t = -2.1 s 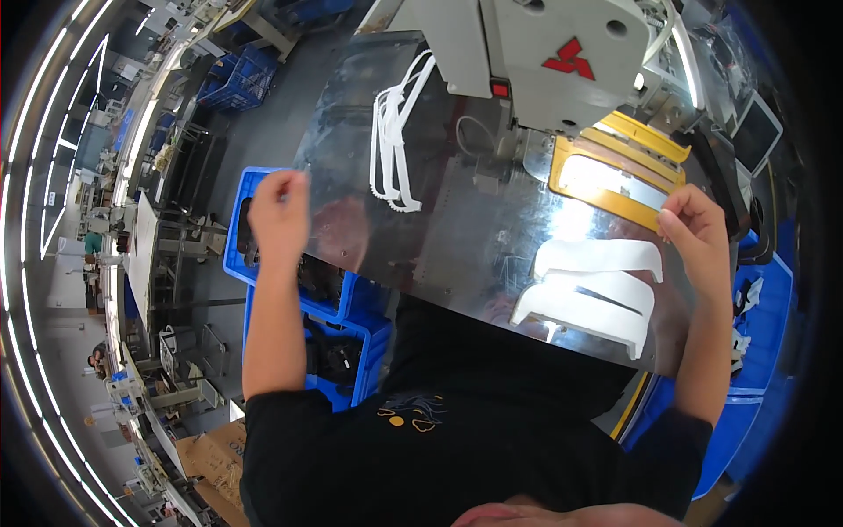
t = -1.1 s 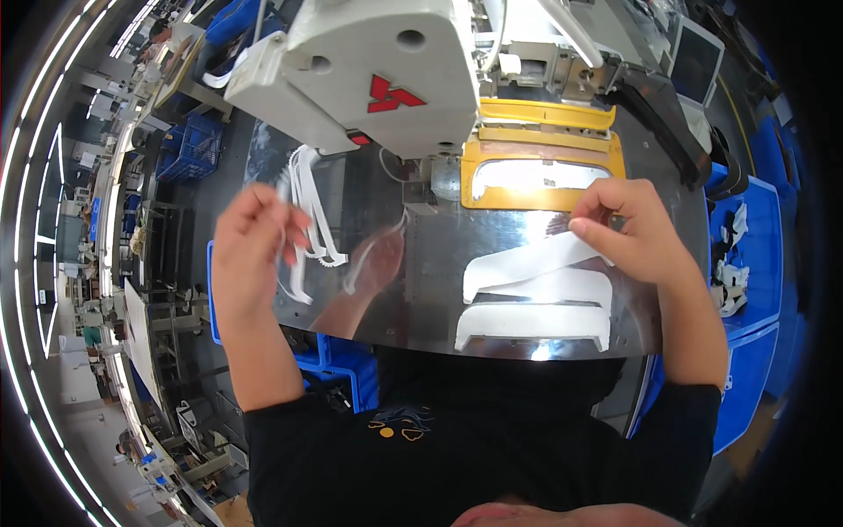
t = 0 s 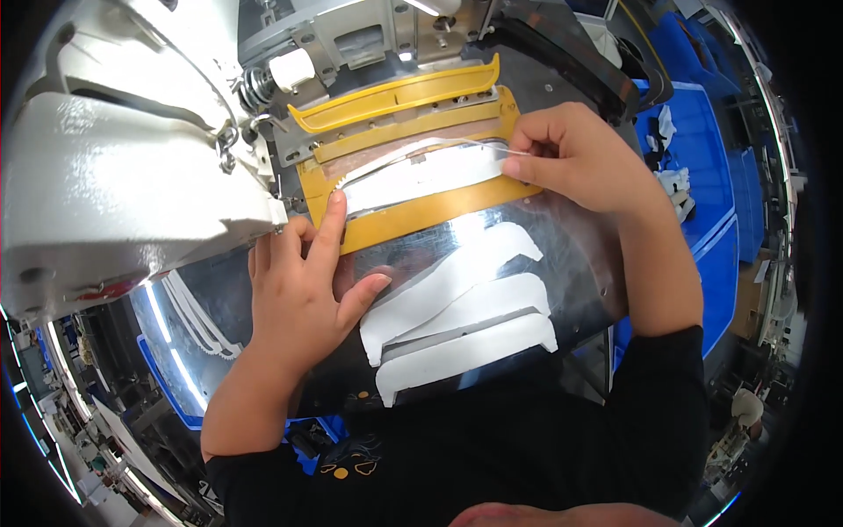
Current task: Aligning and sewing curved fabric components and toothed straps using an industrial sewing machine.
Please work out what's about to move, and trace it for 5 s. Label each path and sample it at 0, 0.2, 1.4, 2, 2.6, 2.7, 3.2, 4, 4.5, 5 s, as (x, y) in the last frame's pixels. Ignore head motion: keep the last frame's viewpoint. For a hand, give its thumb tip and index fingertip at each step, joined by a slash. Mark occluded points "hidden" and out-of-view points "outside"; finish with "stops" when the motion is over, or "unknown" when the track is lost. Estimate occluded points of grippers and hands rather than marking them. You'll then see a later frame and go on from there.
white toothed strap: (419, 146) (420, 165) (425, 163) (412, 168) (406, 167) (405, 166) (400, 166) (411, 166) stops
curved white fabric piece: (445, 278) (445, 278) (445, 278) (445, 278) (445, 278) (445, 278) (445, 278) (432, 276) (428, 281) (657, 134)
stack of curved white fabric pieces: (445, 281) (445, 281) (445, 281) (445, 281) (445, 281) (445, 281) (445, 281) (433, 282) (428, 290) (483, 265)
left hand: (378, 280)/(336, 205) (378, 290)/(342, 213) (366, 291)/(328, 232) (349, 289)/(335, 237) (346, 286)/(335, 237) (349, 285)/(333, 239) (390, 325)/(369, 317) (402, 315)/(395, 263) (395, 296)/(394, 265) (401, 310)/(406, 280)
right hand: (504, 167)/(522, 170) (506, 168)/(527, 171) (511, 173)/(548, 160) (491, 227)/(467, 185) (459, 231)/(456, 195) (457, 230)/(459, 195) (453, 251)/(447, 209) (430, 270)/(453, 258) (416, 285)/(418, 262) (655, 99)/(629, 83)

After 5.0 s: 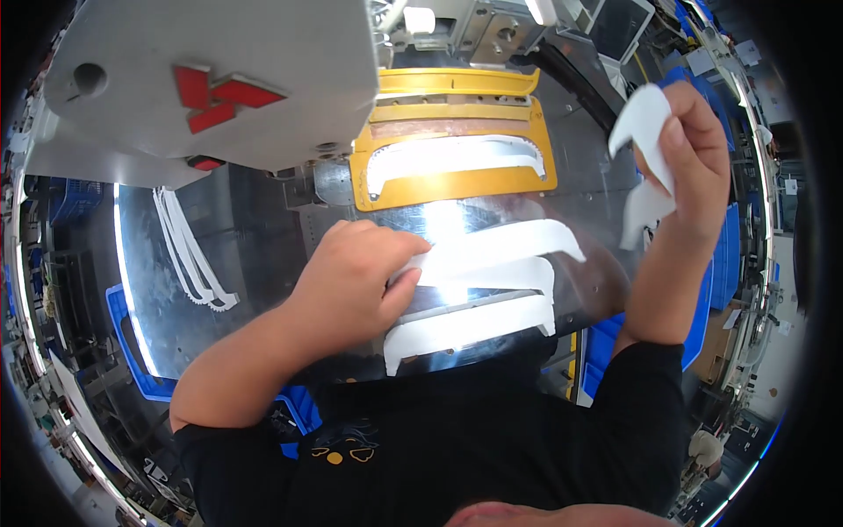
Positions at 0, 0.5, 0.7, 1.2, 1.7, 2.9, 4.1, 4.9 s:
curved white fabric piece: (651, 142) (439, 159) (433, 161) (435, 161) (438, 166) (426, 180) (442, 165) (442, 165)
stack of curved white fabric pieces: (493, 245) (468, 255) stops
dark plaid fabric piece: hidden hidden hidden hidden hidden hidden (577, 90) (530, 133)
left hand: (411, 280)/(419, 251) (411, 278)/(403, 211) (401, 266)/(384, 191) (390, 249)/(372, 191) (366, 245)/(352, 196) (365, 256)/(338, 207) (378, 262)/(359, 194) (364, 244)/(350, 214)
right hand: (653, 113)/(635, 101) (404, 157)/(416, 148) (404, 157)/(414, 146) (429, 163)/(446, 140) (500, 156)/(525, 159) (552, 187)/(534, 176) (581, 76)/(592, 66) (554, 123)/(548, 116)

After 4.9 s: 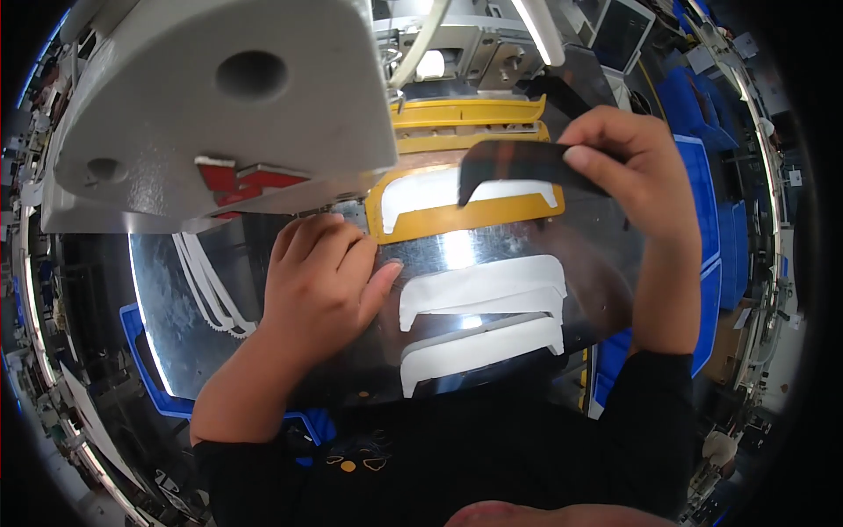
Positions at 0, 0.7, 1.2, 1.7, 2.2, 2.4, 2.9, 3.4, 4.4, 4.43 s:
dark plaid fabric piece: (543, 161) (449, 192) (448, 190) (464, 190) (458, 193) (459, 193) (461, 198) (458, 194) stops
left hand: (381, 271)/(366, 243) (400, 283)/(389, 220) (399, 286)/(381, 231) (385, 276)/(383, 212) (383, 283)/(376, 217) (384, 285)/(377, 216) (385, 285)/(374, 220) (387, 287)/(378, 220) (380, 285)/(374, 216) (379, 286)/(374, 217)
right hand: (566, 150)/(560, 143) (462, 176)/(465, 170) (468, 186)/(479, 172) (518, 181)/(543, 185) (515, 178)/(543, 186) (517, 177)/(544, 184) (533, 198)/(566, 203) (520, 171)/(552, 184) (553, 210)/(534, 182) (556, 214)/(532, 184)

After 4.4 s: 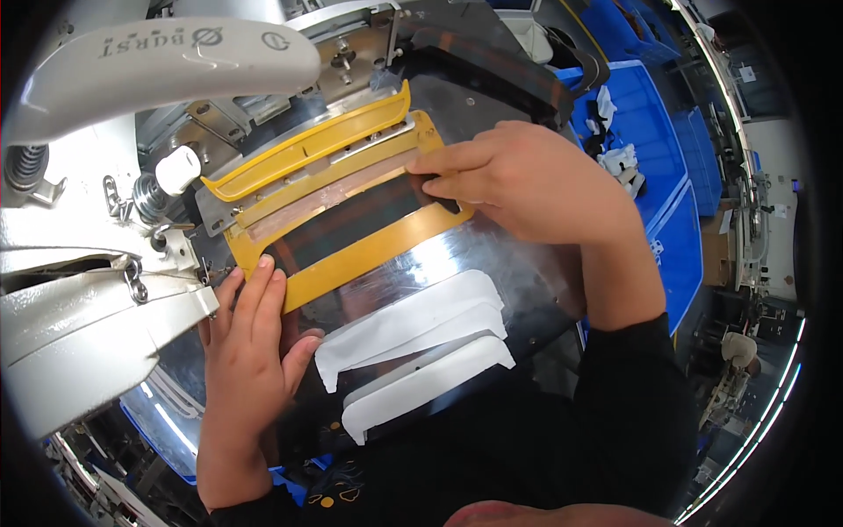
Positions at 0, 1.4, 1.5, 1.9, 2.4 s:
yellow hinged template lid: (310, 145) (310, 145) (310, 145) (310, 145) (344, 225)
left hand: (308, 339)/(275, 277) (300, 342)/(280, 302) stops
right hand: (476, 209)/(437, 186) (474, 202)/(468, 197) (473, 134)/(450, 120) (473, 56)/(440, 82) (474, 203)/(441, 198)

